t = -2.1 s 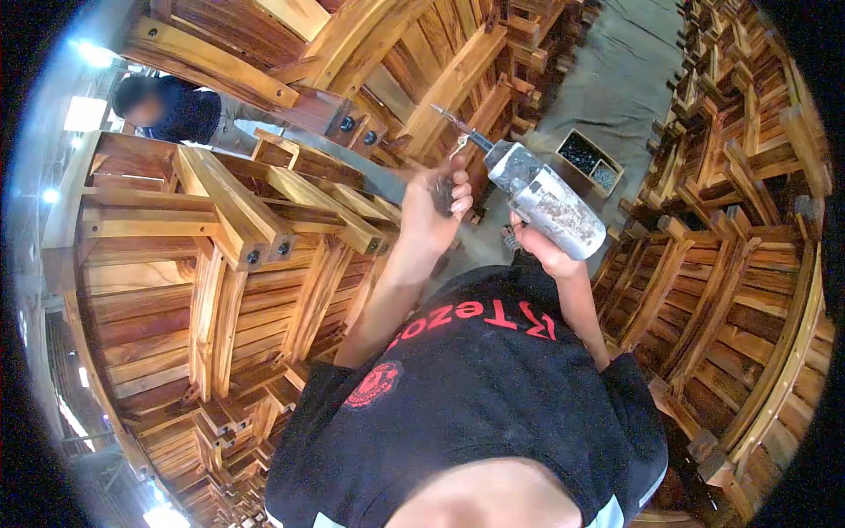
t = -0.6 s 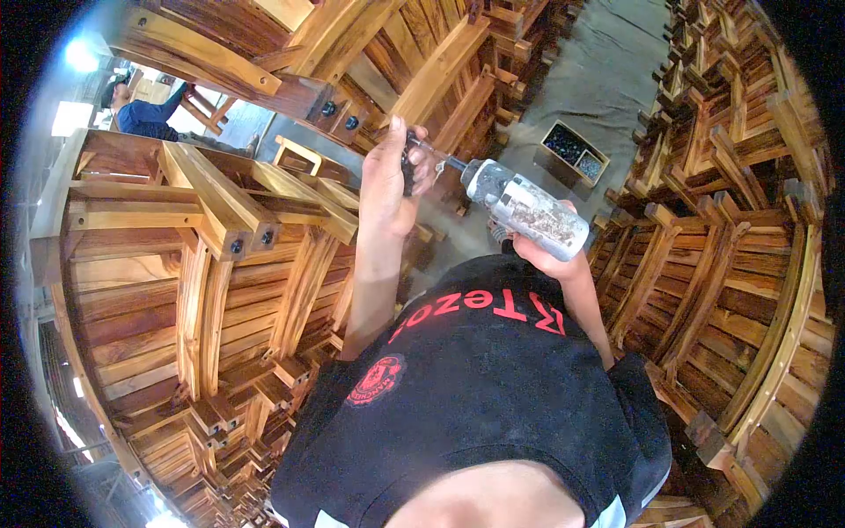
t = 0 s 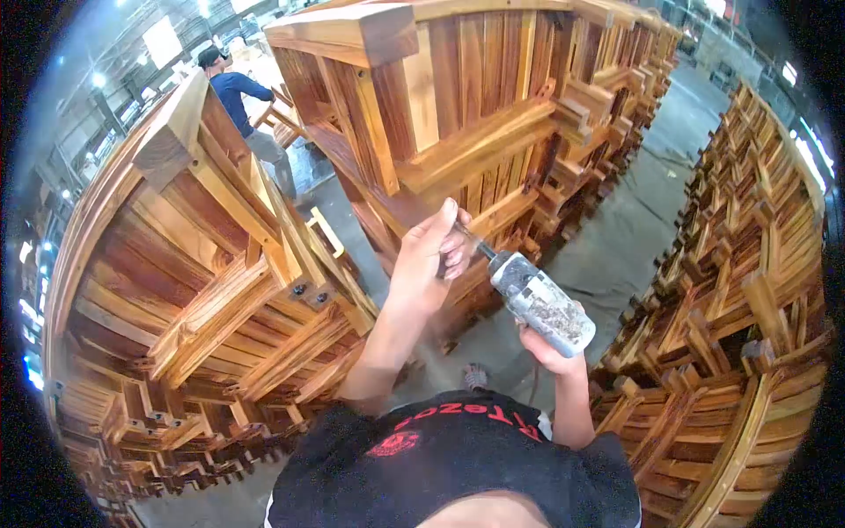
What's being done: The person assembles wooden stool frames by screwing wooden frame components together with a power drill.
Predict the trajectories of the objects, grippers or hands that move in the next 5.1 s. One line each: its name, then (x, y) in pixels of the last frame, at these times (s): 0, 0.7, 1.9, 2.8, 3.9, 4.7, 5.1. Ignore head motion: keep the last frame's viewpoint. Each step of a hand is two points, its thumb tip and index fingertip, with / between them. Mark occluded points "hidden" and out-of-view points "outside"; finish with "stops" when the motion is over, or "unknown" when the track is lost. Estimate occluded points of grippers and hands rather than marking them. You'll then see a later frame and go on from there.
worn silver power drill: (541, 304) (562, 164) (604, 105) (581, 103) (501, 346) (456, 376) (443, 402)
handful of black plastic foot pads: (442, 265) (405, 144) hidden hidden hidden (388, 400) (374, 391)
black round foot pad with screw: (448, 191) (417, 44) (415, 33) (407, 32) hidden (402, 31) (402, 31)
left hand: (449, 202)/(467, 224) (391, 52)/(437, 36) (339, 138)/(344, 120) (346, 142)/(353, 120) (397, 376)/(405, 382) (377, 380)/(388, 376) (338, 401)/(354, 403)
right hand: (520, 336)/(522, 313) (540, 214)/(531, 188) (577, 199)/(564, 151) (553, 189)/(542, 142) (482, 385)/(480, 354) (459, 413)/(445, 395) (455, 435)/(437, 412)

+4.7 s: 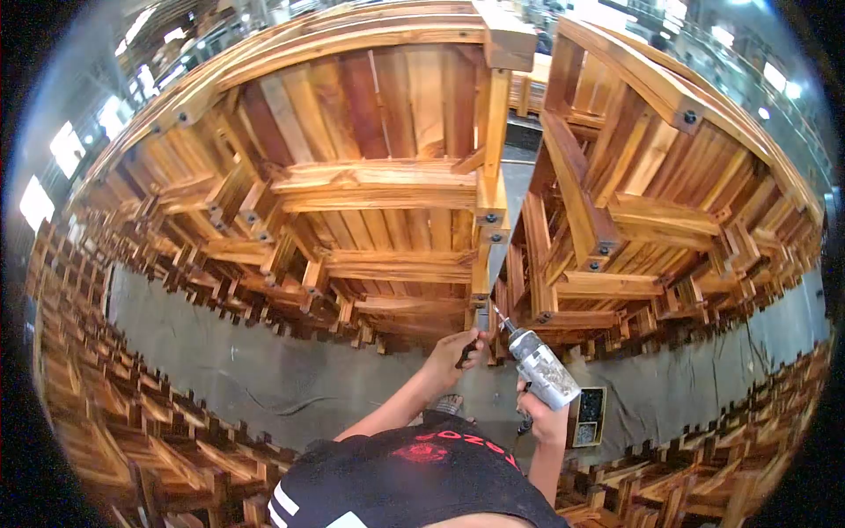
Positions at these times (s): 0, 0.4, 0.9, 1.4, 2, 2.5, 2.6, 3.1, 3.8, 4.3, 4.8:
worn silver power drill: (544, 368) (518, 382) (525, 371) (531, 358) (522, 360) (509, 361) (509, 361) (498, 357) (503, 351) (524, 313) (606, 216)
handful of black plastic foot pads: (466, 352) (464, 337) (462, 319) (459, 296) (467, 288) (464, 281) (464, 283) (463, 287) (472, 291) hidden hidden
black round foot pad with screw: hidden hidden hidden hidden (476, 280) (478, 266) (477, 272) (480, 279) (492, 279) (503, 215) (521, 67)
left hand: (472, 331)/(482, 335) (444, 321)/(454, 332) (468, 293)/(479, 307) (468, 280)/(479, 280) (479, 263)/(491, 277) (480, 248)/(495, 275) (482, 249)/(496, 277) (484, 260)/(491, 282) (496, 260)/(503, 282) (502, 218)/(524, 225) (516, 86)/(551, 80)
right hand: (521, 398)/(524, 377) (503, 414)/(506, 386) (508, 398)/(509, 380) (503, 374)/(507, 360) (493, 374)/(497, 364) (480, 379)/(490, 362) (481, 378)/(490, 361) (477, 378)/(493, 357) (485, 371)/(506, 345) (493, 329)/(509, 307) (554, 253)/(566, 211)

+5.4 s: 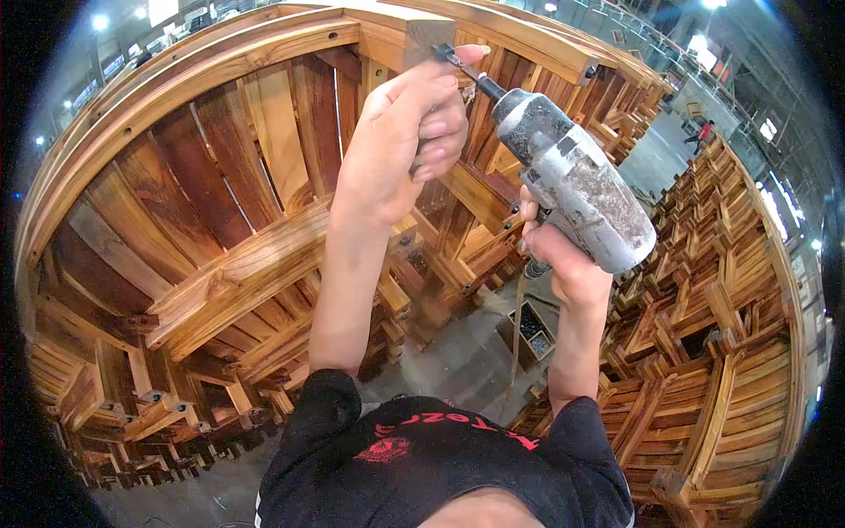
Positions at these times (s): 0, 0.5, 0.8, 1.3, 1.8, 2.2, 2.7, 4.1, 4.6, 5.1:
worn silver power drill: (574, 181) (583, 180) (585, 182) (586, 183) (587, 184) (590, 179) (599, 159) (574, 318) (519, 420) hidden
handful of black plastic foot pads: hidden hidden hidden hidden hidden hidden hidden (448, 346) (519, 355) (575, 328)
black round foot pad with screw: (444, 53) (450, 54) (458, 56) (469, 62) (463, 61) (463, 57) (463, 53) (428, 47) hidden hidden
left hand: (448, 81)/(480, 63) (415, 98)/(437, 79) (351, 96)/(334, 74) (363, 71)/(340, 63) (362, 71)/(343, 62) (361, 73)/(341, 62) (358, 77)/(340, 63) (458, 320)/(468, 335) (535, 336)/(540, 352) (584, 317)/(586, 326)
right hand: (532, 227)/(532, 191) (537, 226)/(538, 200) (538, 232)/(539, 202) (530, 246)/(535, 191) (536, 243)/(537, 201) (539, 246)/(545, 183) (557, 233)/(557, 167) (547, 350)/(560, 321) (516, 430)/(519, 430) (560, 463)/(559, 466)

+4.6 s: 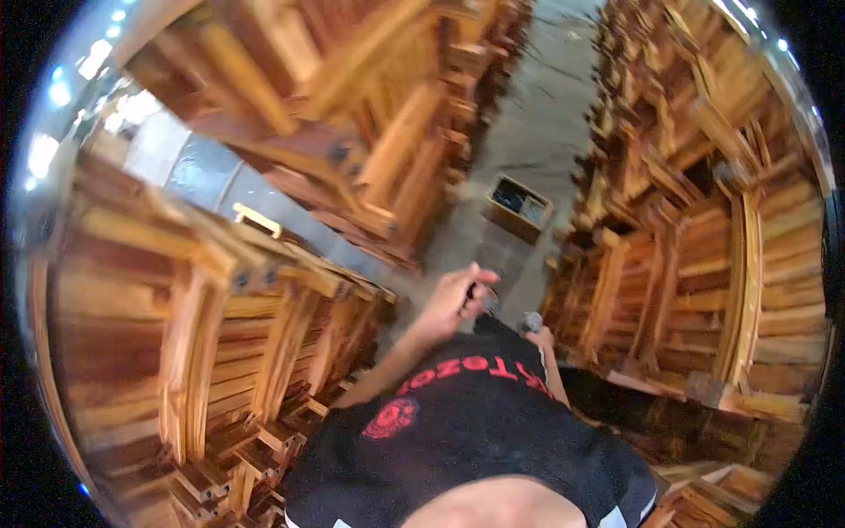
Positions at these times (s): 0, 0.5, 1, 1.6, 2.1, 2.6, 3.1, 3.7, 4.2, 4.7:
worn silver power drill: (532, 322) hidden hidden (572, 191) hidden hidden hidden hidden hidden hidden
handful of black plastic foot pads: (467, 296) (534, 220) (520, 174) (512, 103) (528, 97) (548, 86) (545, 80) (518, 85) (514, 122) (522, 123)
left hand: (476, 266)/(493, 278) (542, 202)/(550, 210) (525, 161)/(532, 165) (517, 94)/(525, 98) (529, 87)/(536, 95) (547, 75)/(554, 83) (542, 70)/(548, 76) (508, 73)/(518, 77) (503, 117)/(507, 113) (519, 117)/(514, 111)
right hand: (533, 335)/(537, 333) (595, 351)/(596, 353) (604, 297)/(604, 301) (608, 226)/(608, 232) (615, 196)/(614, 201) (614, 157)/(613, 162) (602, 139)/(601, 143) (524, 113)/(525, 116) (510, 118)/(512, 121) (533, 106)/(534, 107)

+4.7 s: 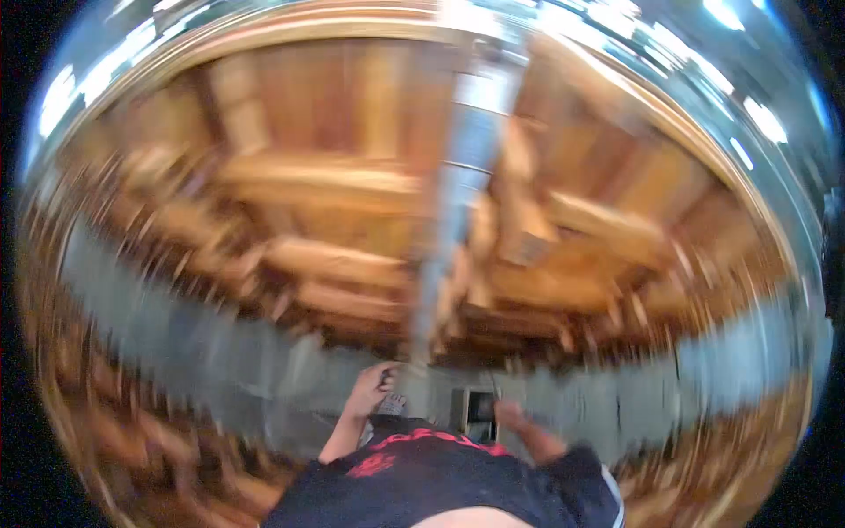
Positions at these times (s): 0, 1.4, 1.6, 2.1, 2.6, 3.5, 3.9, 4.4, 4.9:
worn silver power drill: hidden hidden (763, 447) (620, 439) (609, 425) (576, 409) (574, 407) (581, 422) (574, 412)
handful of black plastic foot pads: (385, 379) (473, 381) (481, 386) (504, 404) (522, 392) (544, 356) (550, 357) (565, 371) (527, 344)
left hand: (392, 373)/(399, 368) (492, 375)/(492, 378) (497, 378)/(496, 383) (523, 396)/(520, 401) (539, 382)/(539, 386) (566, 337)/(563, 348) (572, 339)/(569, 349) (586, 355)/(592, 360) (544, 331)/(550, 338)
right hand: (492, 403)/(493, 406) (801, 388)/(804, 393) (763, 429)/(767, 433) (606, 435)/(614, 438) (593, 434)/(600, 429) (556, 426)/(561, 421) (550, 425)/(562, 412) (551, 438)/(569, 418) (543, 425)/(548, 408)

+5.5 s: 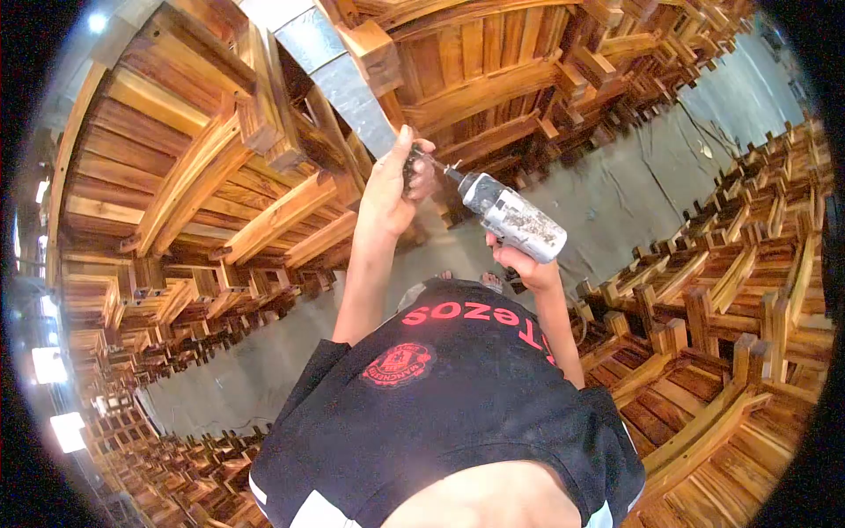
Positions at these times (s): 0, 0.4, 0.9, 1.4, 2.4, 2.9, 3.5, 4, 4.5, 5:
worn silver power drill: (512, 216) (500, 218) (383, 155) (231, 69) (165, 90) (232, 20) (175, 29) (115, 76) (107, 79) (263, 52)
handful of black plastic foot pads: (409, 174) (389, 197) hidden hidden hidden hidden hidden hidden hidden (365, 226)
black round foot pad with screw: (415, 152) (356, 121) (272, 85) outside (126, 25) (148, 5) (128, 21) (112, 34) stops
left hand: (403, 130)/(427, 148) (385, 147)/(406, 159) (235, 100)/(274, 76) (118, 58)/(131, 18) (141, 75)/(143, 53) (140, 44)/(142, 35) (140, 42)/(132, 47) (141, 49)/(141, 36) (306, 172)/(325, 176) (363, 194)/(387, 199)
right hand: (499, 254)/(494, 230) (490, 254)/(482, 235) (377, 197)/(368, 148) (230, 129)/(216, 70) (186, 154)/(161, 114) (256, 101)/(227, 73) (201, 110)/(177, 83) (138, 135)/(122, 98) (133, 141)/(112, 99) (267, 133)/(242, 94)

